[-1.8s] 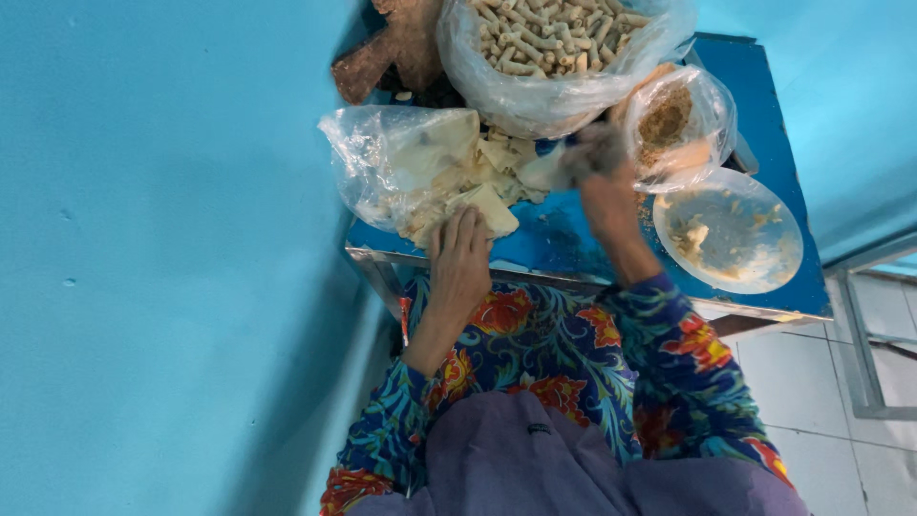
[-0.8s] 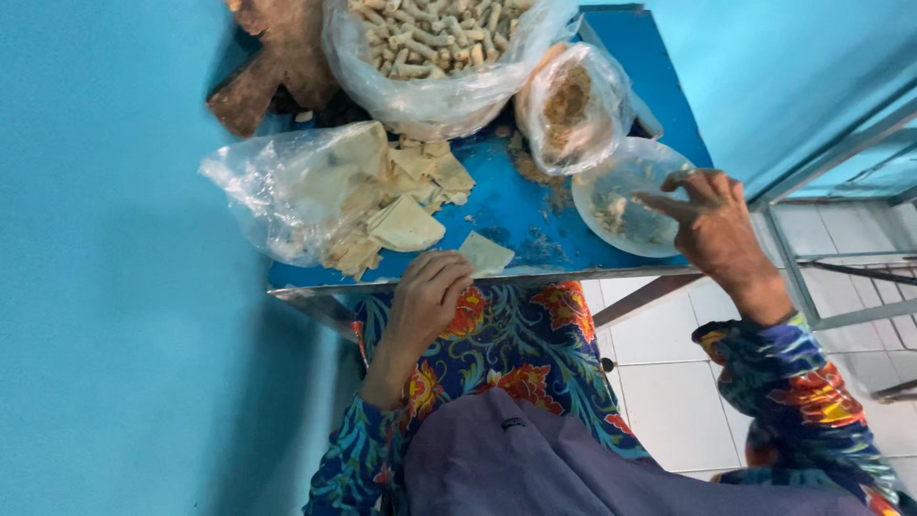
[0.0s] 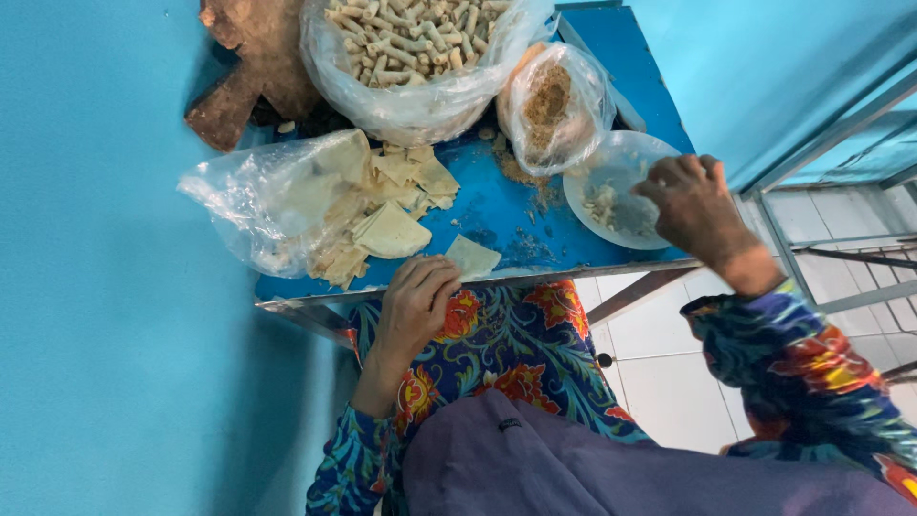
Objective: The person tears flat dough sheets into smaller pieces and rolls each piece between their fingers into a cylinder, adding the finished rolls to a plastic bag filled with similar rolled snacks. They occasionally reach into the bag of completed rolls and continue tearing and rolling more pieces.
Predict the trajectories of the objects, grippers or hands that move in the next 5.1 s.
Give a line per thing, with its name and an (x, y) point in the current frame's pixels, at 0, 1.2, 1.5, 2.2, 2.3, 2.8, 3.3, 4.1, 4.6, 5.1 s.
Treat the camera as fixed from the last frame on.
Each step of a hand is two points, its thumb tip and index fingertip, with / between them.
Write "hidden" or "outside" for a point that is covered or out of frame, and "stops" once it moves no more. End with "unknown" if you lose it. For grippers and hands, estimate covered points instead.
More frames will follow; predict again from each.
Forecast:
right hand: (669, 209)/(632, 191) (581, 244)/(552, 228) (487, 250)/(453, 232) (503, 241)/(466, 234) (514, 228)/(479, 228) (484, 270)/(460, 242) (492, 254)/(450, 242) (529, 98)/(526, 82) (523, 90)/(531, 56) (470, 281)/(455, 261)

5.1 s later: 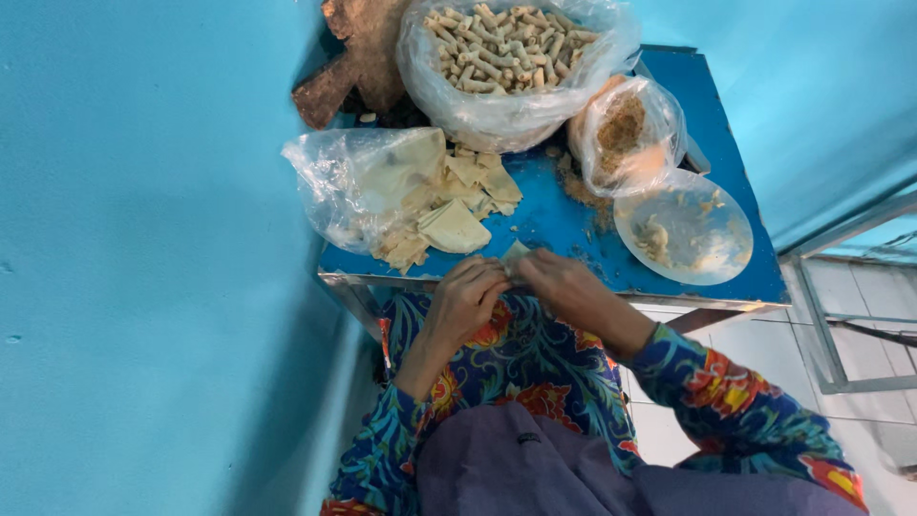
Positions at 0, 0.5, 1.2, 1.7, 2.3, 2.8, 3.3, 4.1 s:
left hand: (507, 285)/(506, 277) (506, 283)/(505, 278) (513, 289)/(514, 273) (508, 267)/(510, 269) (514, 258)/(508, 262) (513, 269)/(510, 259) (512, 273)/(509, 265) (454, 265)/(449, 242)
right hand: (524, 286)/(515, 264) (544, 263)/(554, 248) (543, 263)/(546, 240) (525, 262)/(523, 232) (526, 259)/(528, 232) (530, 264)/(530, 236) (542, 273)/(530, 245) (574, 153)/(568, 95)

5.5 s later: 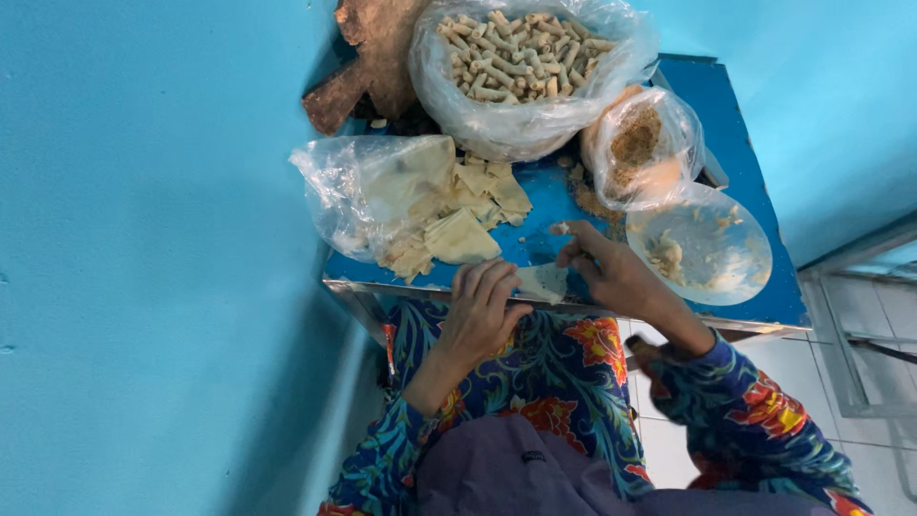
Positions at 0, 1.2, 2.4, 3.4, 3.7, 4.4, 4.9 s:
left hand: (532, 308)/(519, 280) (500, 287)/(518, 276) (502, 284)/(514, 277) (511, 292)/(514, 288) (509, 293)/(510, 287) (513, 293)/(521, 279) (531, 305)/(532, 287)
right hand: (578, 261)/(557, 224) (549, 263)/(514, 248) (555, 272)/(529, 251) (614, 138)/(631, 106) (533, 269)/(537, 249) (564, 260)/(564, 240) (562, 263)/(556, 235)

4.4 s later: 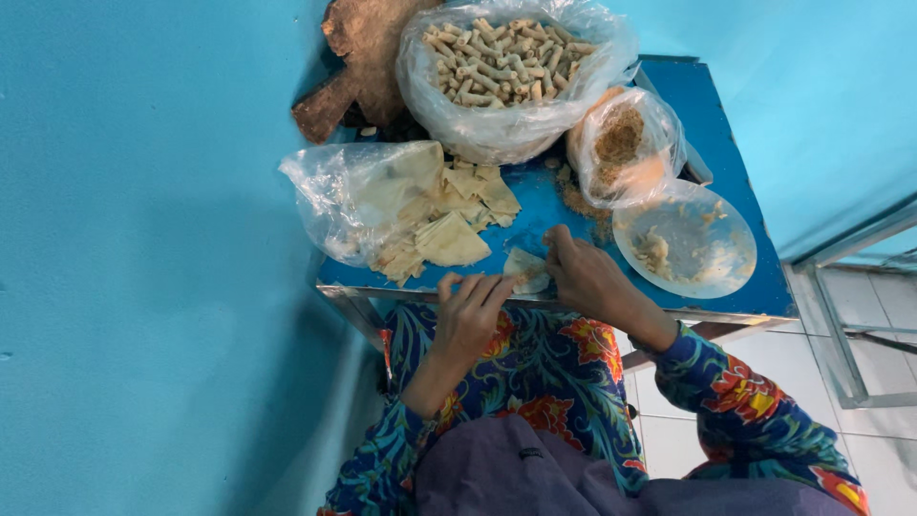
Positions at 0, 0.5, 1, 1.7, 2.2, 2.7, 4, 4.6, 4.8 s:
pale dough wrapper: (526, 271) (527, 270) (528, 270) (517, 259) (517, 259) (517, 255) hidden (544, 108) (544, 108)
pale dough wrapper: hidden hidden hidden hidden hidden hidden (452, 236) (449, 227) (503, 208)
left hand: (503, 293)/(510, 278) (521, 303)/(522, 286) (525, 302)/(522, 289) (512, 276)/(513, 277) (508, 271)/(513, 265) (508, 268)/(509, 260) (439, 272)/(432, 252) (440, 263)/(442, 244) (451, 267)/(444, 245)
right hand: (551, 258)/(550, 238) (550, 261)/(543, 235) (557, 259)/(541, 226) (523, 268)/(512, 229) (535, 276)/(522, 242) (531, 267)/(526, 238) (545, 169)/(531, 104) (473, 222)/(474, 182) (519, 212)/(527, 177)

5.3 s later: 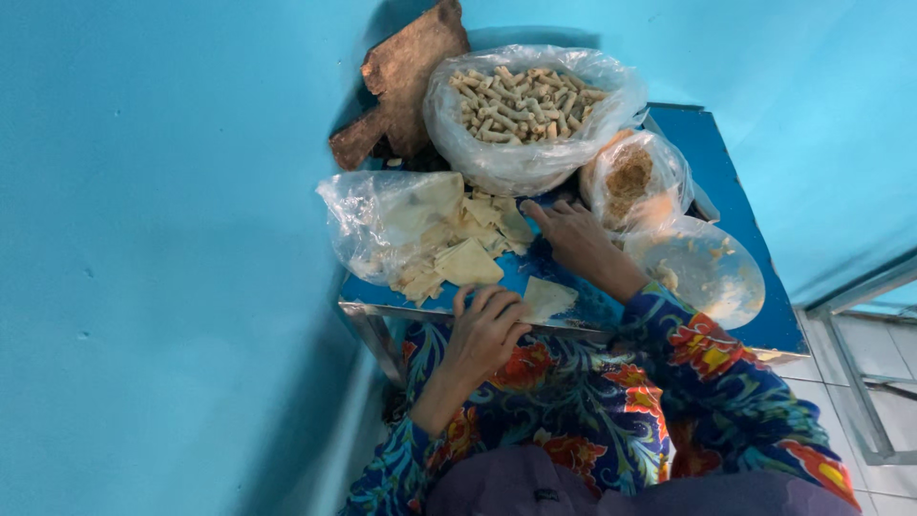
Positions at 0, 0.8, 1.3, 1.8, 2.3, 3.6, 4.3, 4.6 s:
left hand: (528, 326)/(523, 313) (515, 326)/(519, 316) (519, 328)/(518, 316) (516, 330)/(516, 319) (520, 327)/(518, 317) (514, 327)/(522, 316) (518, 302)/(518, 306) (516, 311)/(525, 302)
right hand: (557, 237)/(529, 203) (546, 312)/(519, 287) (548, 309)/(528, 276) (616, 188)/(607, 169) (607, 166)/(632, 118) (561, 327)/(538, 294) (533, 309)/(526, 250) (545, 313)/(524, 260)

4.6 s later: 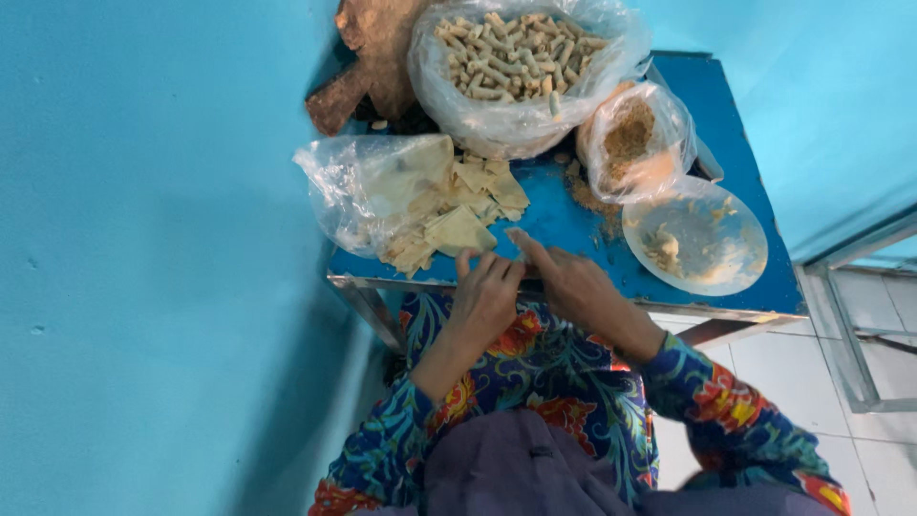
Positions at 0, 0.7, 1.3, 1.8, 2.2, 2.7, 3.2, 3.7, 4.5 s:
pale dough wrapper: (526, 268) (522, 264) (527, 265) (520, 250) (525, 252) hidden hidden hidden hidden
pale dough wrapper: hidden hidden hidden hidden (469, 232) (469, 232) (446, 227) (466, 226) (534, 263)
left hand: (511, 279)/(520, 269) (506, 262)/(511, 263) (506, 280)/(511, 275) (526, 266)/(511, 236) (450, 238)/(446, 213) (451, 240)/(449, 216) (427, 240)/(434, 210) (451, 243)/(456, 231) (518, 297)/(513, 279)
right hand: (541, 280)/(519, 226) (526, 265)/(513, 208) (532, 277)/(528, 231) (545, 277)/(527, 236) (524, 259)/(518, 213) (542, 92)/(531, 32) (454, 245)/(444, 197) (472, 217)/(475, 182) (593, 258)/(576, 223)

